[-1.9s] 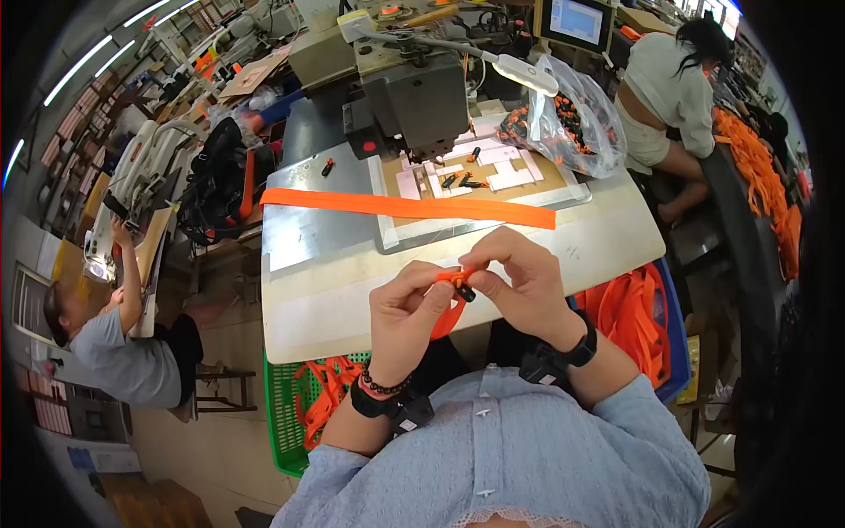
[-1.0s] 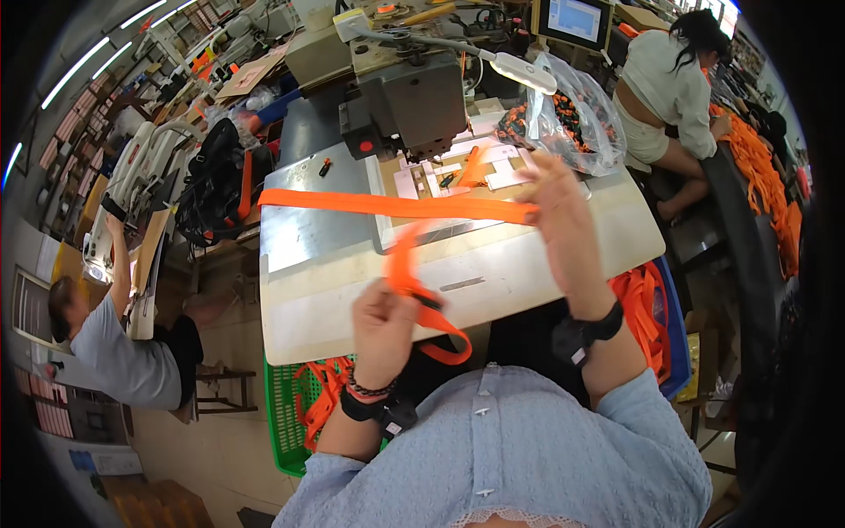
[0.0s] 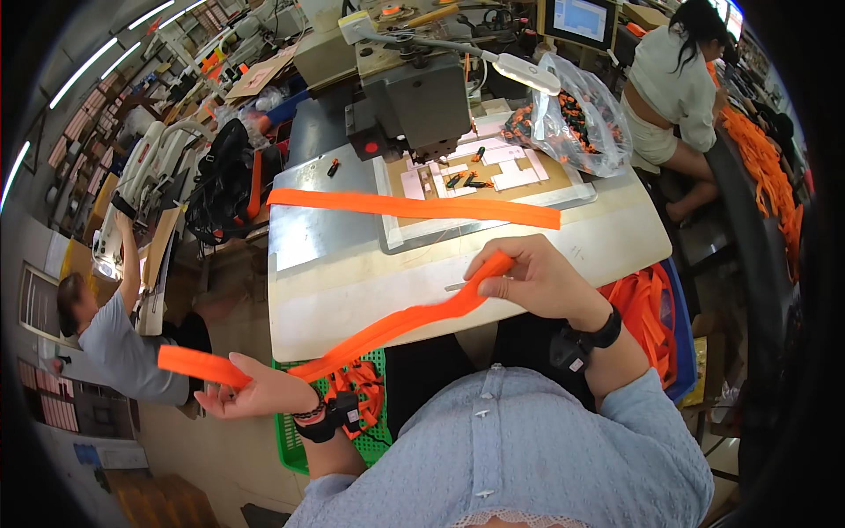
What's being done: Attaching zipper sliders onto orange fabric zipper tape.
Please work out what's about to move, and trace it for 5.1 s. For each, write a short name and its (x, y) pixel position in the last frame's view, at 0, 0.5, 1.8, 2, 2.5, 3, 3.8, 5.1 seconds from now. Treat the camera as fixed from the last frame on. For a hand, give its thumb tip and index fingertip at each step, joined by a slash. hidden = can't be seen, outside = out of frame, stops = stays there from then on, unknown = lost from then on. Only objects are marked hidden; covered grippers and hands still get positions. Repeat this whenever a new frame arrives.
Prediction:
orange zipper tape: (346, 351) (461, 340) (438, 301) (436, 296) (448, 298) (447, 300) stops
black and orange zipper slider: (479, 185) (479, 185) (482, 186) (485, 188) (466, 231) (462, 242) (466, 275) (465, 286)
left hand: (232, 357)/(198, 391) (447, 310)/(451, 300) (437, 270)/(434, 249) (435, 269)/(432, 248) (449, 265)/(444, 237) (453, 274)/(453, 241) (451, 283)/(460, 266) (443, 277)/(443, 264)
right hand: (477, 289)/(474, 276) (463, 311)/(466, 303) (492, 191)/(493, 181) (493, 195)/(490, 187) (479, 245)/(477, 228) (477, 250)/(477, 244) (478, 281)/(478, 263) (468, 281)/(467, 267)

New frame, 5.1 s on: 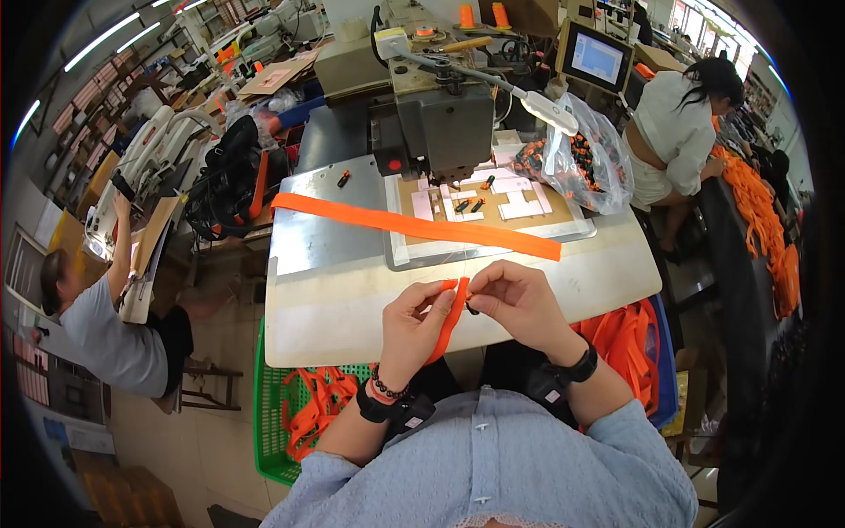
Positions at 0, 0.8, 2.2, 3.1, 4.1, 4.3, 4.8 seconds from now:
orange zipper tape: (449, 323) (456, 326) (457, 343) (455, 339) (455, 341) (459, 342) (452, 342)
black and orange zipper slider: (471, 308) (462, 314) (453, 315) (466, 318) (465, 326) (475, 318) (468, 322)
left hand: (449, 297)/(449, 285) (455, 311)/(457, 296) (435, 306)/(444, 297) (455, 308)/(463, 296) (456, 317)/(465, 306) (463, 318)/(471, 309) (454, 320)/(460, 307)
right hand: (475, 302)/(475, 289) (472, 307)/(471, 291) (463, 311)/(466, 307) (479, 310)/(470, 291) (473, 313)/(471, 302) (474, 313)/(469, 305) (475, 316)/(474, 298)

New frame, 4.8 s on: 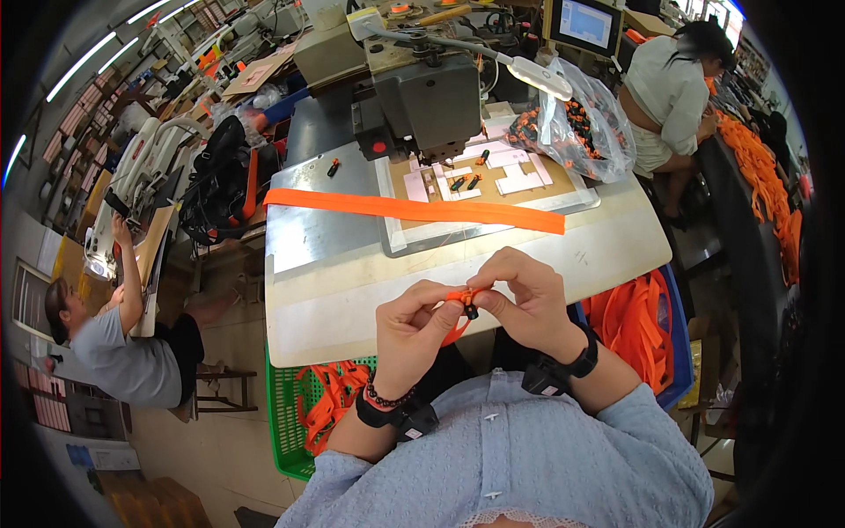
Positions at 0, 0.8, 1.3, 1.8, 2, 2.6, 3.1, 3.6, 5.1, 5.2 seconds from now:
orange zipper tape: (454, 330) (454, 333) (453, 332) (451, 331) (453, 330) (451, 333) (455, 332) (452, 332) (456, 306) (458, 309)

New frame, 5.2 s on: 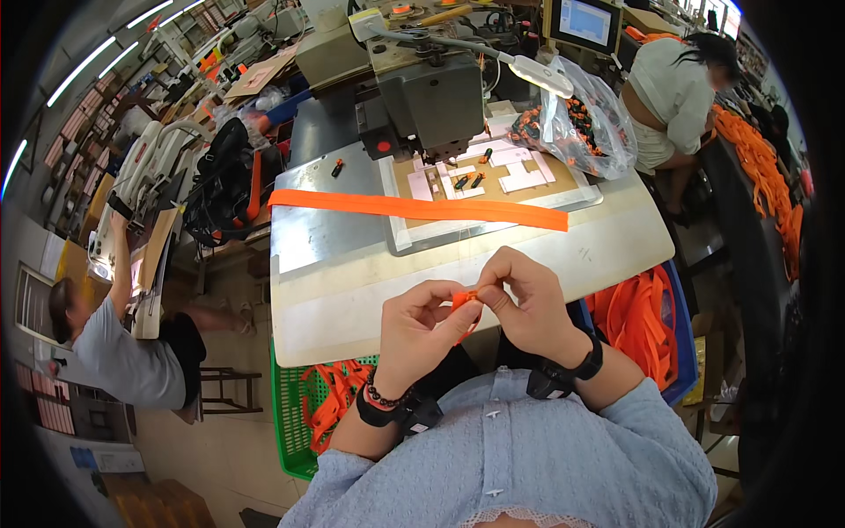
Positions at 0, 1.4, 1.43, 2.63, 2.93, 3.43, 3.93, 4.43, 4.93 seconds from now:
orange zipper tape: (463, 306) (456, 330) (456, 330) (343, 372) (254, 389) (324, 393) hidden hidden hidden
orange zipper tape: (419, 209) (419, 209) (419, 209) (402, 204) (397, 200) (403, 199) (395, 225) (426, 423) (416, 359)
black and orange zipper slider: (473, 301) (469, 310) (468, 308) (327, 390) (250, 405) hidden hidden hidden hidden
left hand: (472, 310)/(468, 294) (455, 300)/(456, 290) (455, 302)/(455, 292) (319, 383)/(332, 371) (240, 402)/(244, 396) (287, 379)/(282, 375) (387, 332)/(367, 293) (447, 415)/(461, 410) (446, 293)/(449, 288)
right hand: (480, 292)/(485, 289) (477, 296)/(475, 284) (478, 296)/(476, 285) (537, 198)/(533, 196) (533, 211)/(532, 200) (537, 230)/(536, 210) (497, 271)/(491, 257) (486, 267)/(472, 263) (460, 312)/(461, 307)

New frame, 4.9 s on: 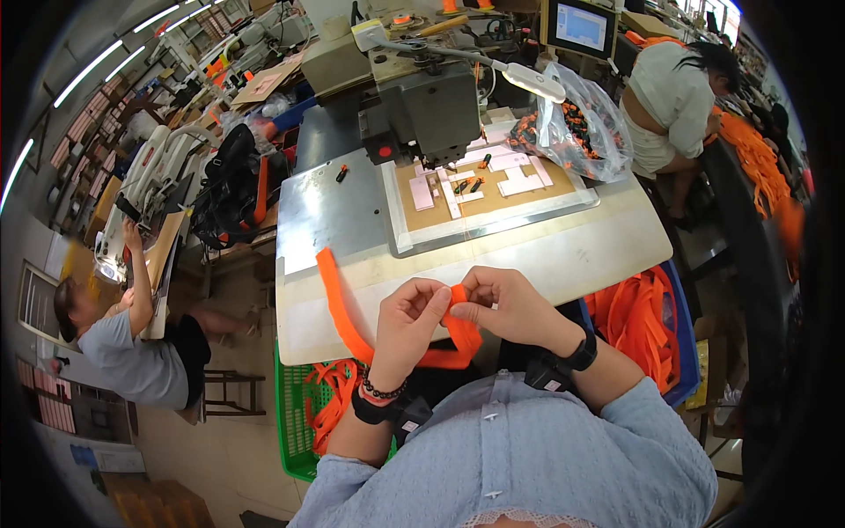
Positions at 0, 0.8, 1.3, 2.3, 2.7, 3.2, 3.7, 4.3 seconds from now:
orange zipper tape: (416, 358) (428, 363) (420, 359) (433, 355) (430, 357) (433, 362) (434, 353) (448, 348)
black and orange zipper slider: (477, 185) (477, 185) (476, 187) (476, 267) (474, 272) (466, 279) (446, 299) (462, 308)
left hand: (445, 292)/(448, 288) (451, 287)/(459, 286) (445, 286)/(452, 284) (465, 284)/(465, 273) (467, 286)/(465, 273) (455, 281)/(454, 267) (424, 290)/(439, 282) (444, 298)/(454, 292)
right hand: (458, 311)/(459, 306) (465, 262)/(465, 257) (485, 188)/(487, 183) (488, 271)/(483, 260) (483, 276)/(478, 264) (486, 266)/(478, 257) (475, 287)/(470, 283) (470, 299)/(471, 298)

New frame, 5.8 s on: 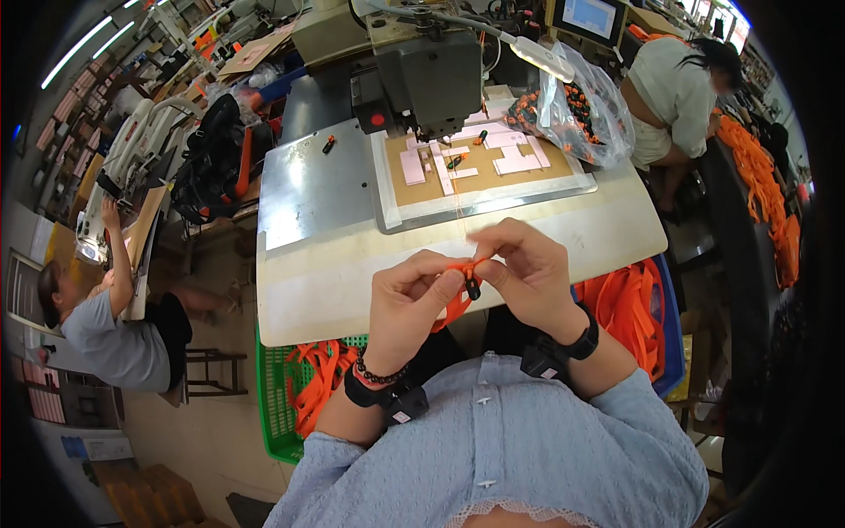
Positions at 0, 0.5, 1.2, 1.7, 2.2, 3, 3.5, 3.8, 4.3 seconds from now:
orange zipper tape: (453, 309) (451, 312) (454, 291) (470, 275) (475, 260) (364, 320) (434, 334) (473, 290) (444, 294)
black and orange zipper slider: (471, 285) (467, 291) (468, 304) hidden hidden (230, 343) hidden hidden hidden
left hand: (456, 276)/(465, 261) (459, 281)/(459, 270) (464, 297)/(461, 289) (467, 322)/(468, 318) (465, 326)/(466, 317) (219, 343)/(208, 337) (444, 335)/(440, 304) (467, 313)/(468, 307) (442, 255)/(447, 258)
right hand: (478, 266)/(475, 254) (472, 266)/(475, 264) (474, 289)/(472, 276) (494, 217)/(485, 225) (489, 229)/(488, 228) (509, 293)/(505, 291) (458, 329)/(449, 321) (487, 265)/(487, 235) (455, 262)/(454, 256)

